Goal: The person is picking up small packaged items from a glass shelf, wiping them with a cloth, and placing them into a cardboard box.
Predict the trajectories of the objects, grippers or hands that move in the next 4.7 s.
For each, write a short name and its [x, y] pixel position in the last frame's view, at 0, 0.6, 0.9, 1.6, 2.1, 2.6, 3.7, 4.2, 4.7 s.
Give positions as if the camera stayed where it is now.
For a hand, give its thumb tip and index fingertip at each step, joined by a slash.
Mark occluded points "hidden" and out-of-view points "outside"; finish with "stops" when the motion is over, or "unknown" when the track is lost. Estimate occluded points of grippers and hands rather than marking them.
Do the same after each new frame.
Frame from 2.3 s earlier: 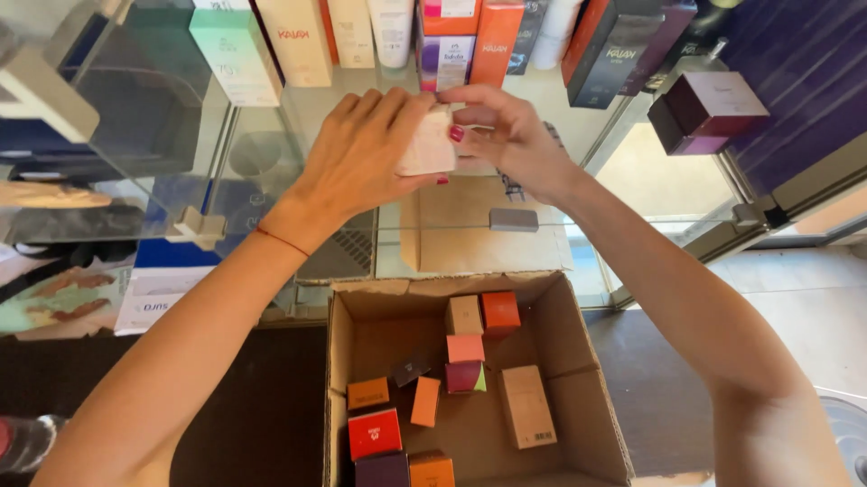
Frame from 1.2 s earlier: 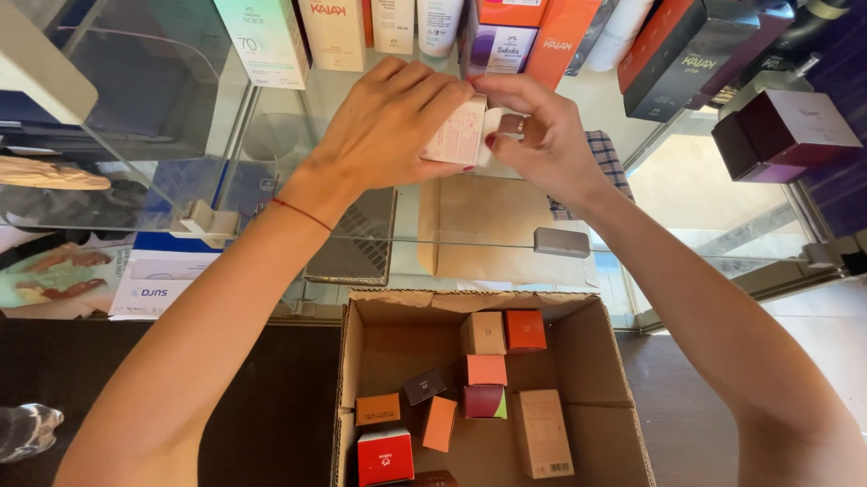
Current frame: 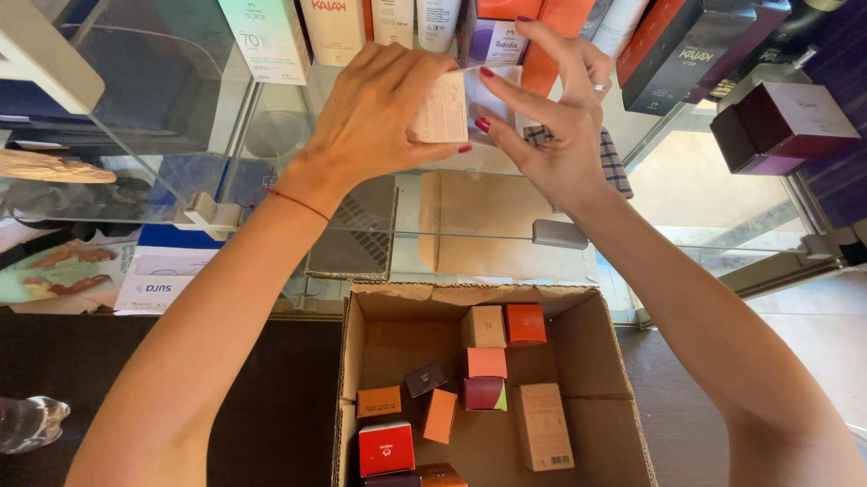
pale pink perfume carton: [431, 108] [428, 106] [415, 95] [388, 118] stops
pink perfume bottle with white cap: hidden [480, 100] [543, 99] [503, 138] [500, 143] [487, 126] [464, 132] [467, 122] [467, 135]
blue and white checked cloth: [596, 160] [596, 160] [596, 160] [596, 160] [572, 164] [607, 112] [528, 131] [547, 132] [549, 148]
left hand: [471, 150]/[450, 69] [472, 147]/[447, 61] [445, 142]/[440, 41] [496, 175]/[486, 72] [527, 176]/[509, 68] [500, 138]/[508, 110] [476, 152]/[467, 129] [447, 104]/[485, 102] [510, 181]/[471, 113]
right hand: [481, 106]/[478, 79] [518, 102]/[510, 78] [605, 85]/[594, 65] [552, 104]/[532, 70] [552, 192]/[562, 149] [605, 128]/[599, 92] [546, 131]/[507, 103] [554, 129]/[523, 95] [544, 164]/[518, 111]

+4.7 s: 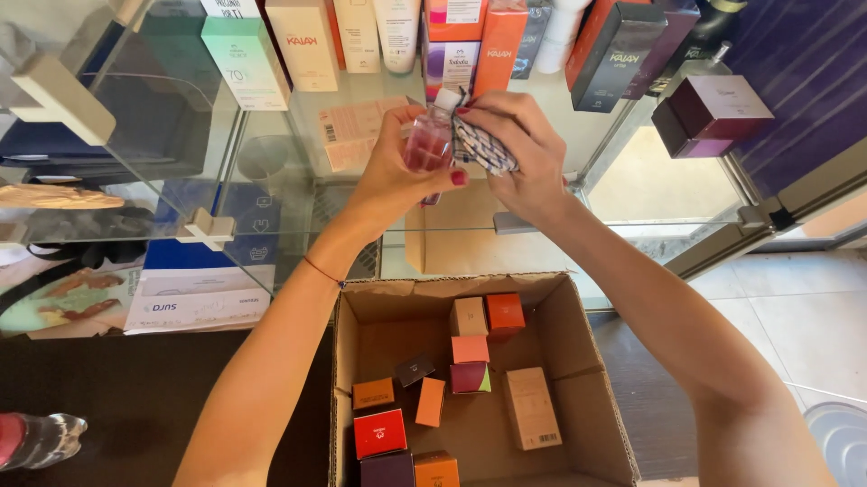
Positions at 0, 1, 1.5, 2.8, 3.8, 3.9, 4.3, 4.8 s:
pink perfume bottle with white cap: [429, 139] [451, 138] [408, 122] [434, 139] [430, 135] [430, 135] [436, 138] [460, 125]
blue and white checked cloth: [484, 141] [498, 110] [440, 152] [437, 129] [450, 181] [462, 181] [503, 157] [514, 172]
left hand: [469, 176]/[433, 121] [470, 164]/[455, 124] [395, 116]/[425, 118] [433, 142]/[441, 118] [421, 118]/[440, 122] [421, 116]/[436, 123] [424, 120]/[442, 114] [466, 129]/[461, 87]
right hand: [488, 156]/[466, 115] [504, 110]/[489, 115] [479, 162]/[433, 126] [458, 142]/[433, 109] [443, 204]/[420, 193] [456, 201]/[433, 195] [524, 170]/[493, 154] [462, 171]/[450, 104]

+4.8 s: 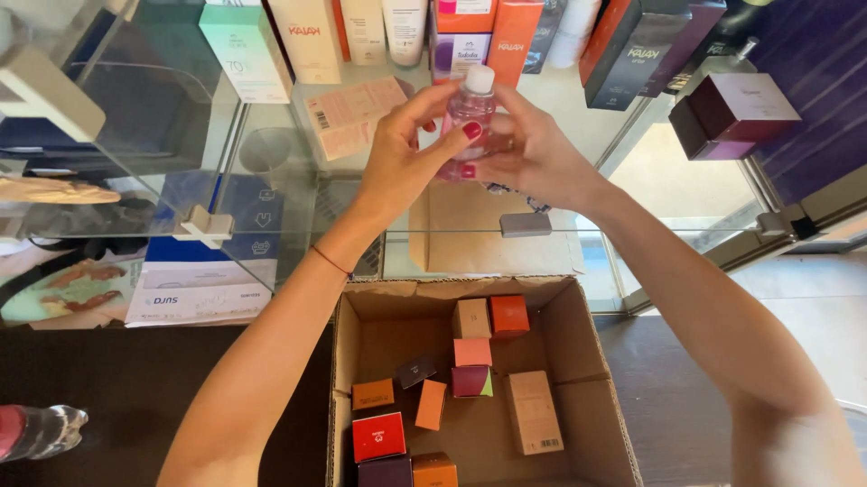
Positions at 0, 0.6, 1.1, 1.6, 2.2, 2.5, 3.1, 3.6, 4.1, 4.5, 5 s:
pale pink perfume carton: [374, 118] [393, 112] [411, 116] [414, 123] [414, 130] [414, 130] [414, 120] [415, 122] [414, 122] stops
pink perfume bottle with white cap: [467, 124] [477, 78] [490, 71] [477, 80] [467, 86] [461, 95] hidden hidden hidden hidden hidden
blue and white checked cloth: [526, 189] [526, 189] [526, 189] [526, 189] [526, 189] [526, 189] [526, 189] [526, 189] [526, 189] [526, 189] [510, 171]
left hand: [474, 129]/[469, 84] [404, 145]/[396, 77] [425, 124]/[426, 92] [430, 129]/[421, 70] [428, 129]/[426, 77] [429, 128]/[428, 81] [427, 121]/[417, 65] [428, 121]/[414, 81] [437, 122]/[413, 69] [438, 121]/[416, 68] [432, 138]/[393, 86]
right hand: [468, 172]/[458, 101] [471, 101]/[486, 61] [489, 88]/[519, 46] [471, 94]/[505, 50] [471, 93]/[506, 38] [464, 94]/[491, 62] [483, 103]/[461, 81] [453, 115]/[445, 86] [451, 129]/[435, 101] [445, 158]/[431, 102] [485, 200]/[510, 141]

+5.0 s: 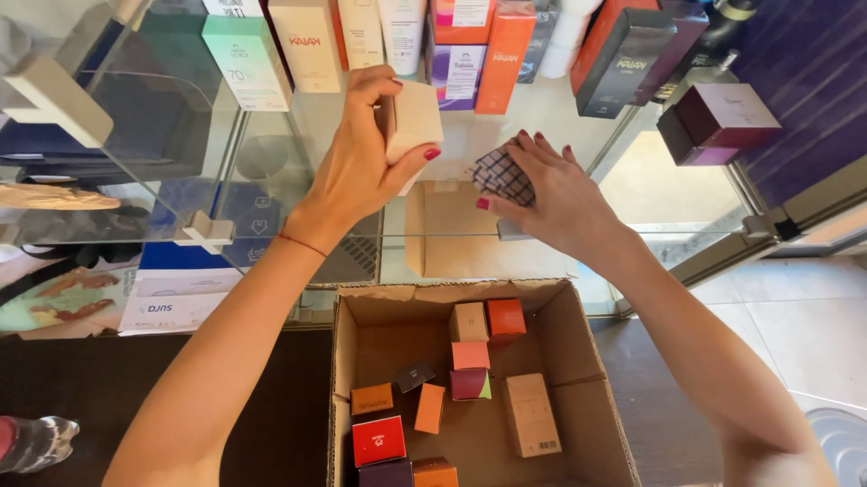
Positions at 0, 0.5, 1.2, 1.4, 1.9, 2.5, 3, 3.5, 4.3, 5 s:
pale pink perfume carton: [412, 130] [417, 141] [395, 140] [392, 131] [381, 133] [376, 114] [353, 113] [390, 131] [361, 112] [346, 90]
blue and white checked cloth: [507, 176] [479, 106] [422, 143] [381, 152] [408, 239] [373, 155] [403, 149] [435, 91] [445, 153] [510, 121]
left hand: [431, 144]/[394, 93] [445, 170]/[411, 122] [403, 120]/[412, 102] [349, 97]/[395, 79] [360, 83]/[411, 121] [331, 78]/[411, 95] [341, 90]/[342, 52] [380, 107]/[379, 67] [357, 106]/[343, 64] [347, 93]/[304, 50]
right hand: [482, 204]/[506, 147] [504, 120]/[487, 81] [474, 125]/[414, 106] [408, 153]/[374, 111] [445, 218]/[395, 216] [403, 149]/[359, 119] [410, 159]/[385, 132] [444, 47]/[416, 60] [455, 135]/[440, 140] [529, 131]/[512, 114]

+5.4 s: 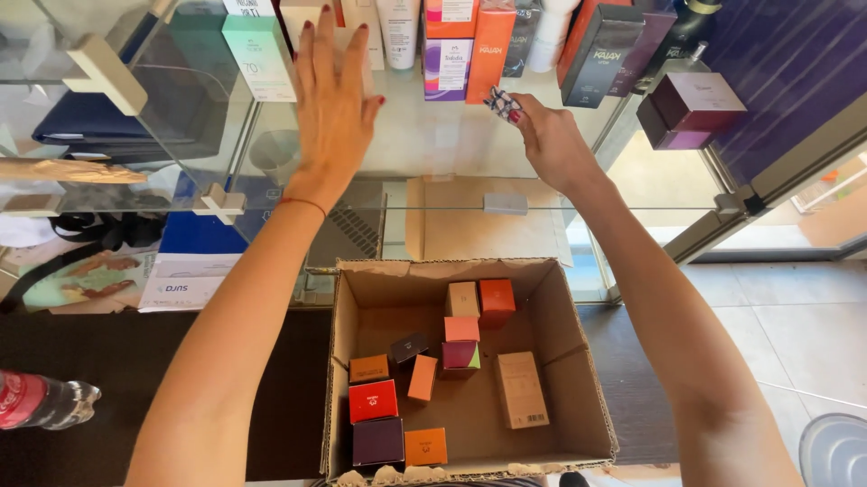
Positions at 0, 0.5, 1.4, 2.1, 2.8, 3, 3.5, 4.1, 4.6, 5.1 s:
pale pink perfume carton: [339, 57] [318, 48] [319, 40] [322, 42] [312, 62] stops
blue and white checked cloth: [503, 106] [503, 106] [500, 109] [500, 109] [502, 124] [503, 124] [528, 121] stops
maroon carton with green and pink patch: [461, 356] [461, 356] [461, 356] [461, 356] [461, 356] [461, 356] [461, 356] [461, 352] [486, 293] [442, 127]
left hand: [379, 93]/[362, 29] [353, 84]/[322, 15] [345, 81]/[331, 2] [346, 87]/[327, 18] [415, 112]/[397, 42] [444, 168]/[430, 107] [416, 153]/[420, 144] [424, 157]/[426, 153] [416, 149]/[427, 145] [463, 160]/[457, 71]
right hand: [518, 113]/[507, 102] [520, 113]/[509, 104] [518, 119]/[506, 106] [518, 119]/[506, 107] [502, 131]/[506, 109] [509, 123]/[511, 117] [510, 169]/[506, 149] [471, 379]/[447, 330] [528, 302]/[505, 255] [455, 124]/[453, 106]

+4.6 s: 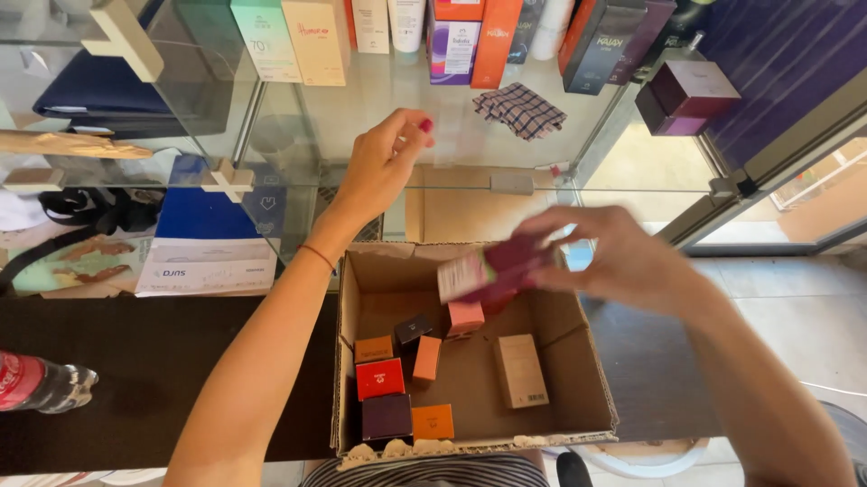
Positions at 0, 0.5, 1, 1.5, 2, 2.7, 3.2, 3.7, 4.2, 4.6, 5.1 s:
maroon carton with green and pink patch: [493, 271] [449, 108] [428, 105] [423, 107] [425, 108] [422, 99] [420, 91] [422, 104] [388, 104] [345, 108] [345, 108]
white, pink and maroon cream tube: hidden hidden hidden hidden hidden hidden hidden hidden [463, 92] [478, 130] [443, 124]
left hand: [424, 130]/[433, 127] [467, 144]/[465, 53] [454, 139]/[446, 79] [454, 140]/[446, 81] [456, 139]/[447, 84] [455, 134]/[445, 61] [447, 122]/[435, 52] [447, 138]/[443, 64] [418, 132]/[400, 78] [448, 103]/[441, 70] [462, 102]/[464, 97]
right hand: [533, 279]/[511, 234] [461, 107]/[459, 90] [455, 102]/[441, 86] [458, 114]/[446, 81] [458, 113]/[448, 77] [474, 106]/[454, 106] [455, 101]/[446, 90] [445, 120]/[444, 104] [514, 70]/[509, 73] [525, 85]/[523, 93] [504, 133]/[493, 108]

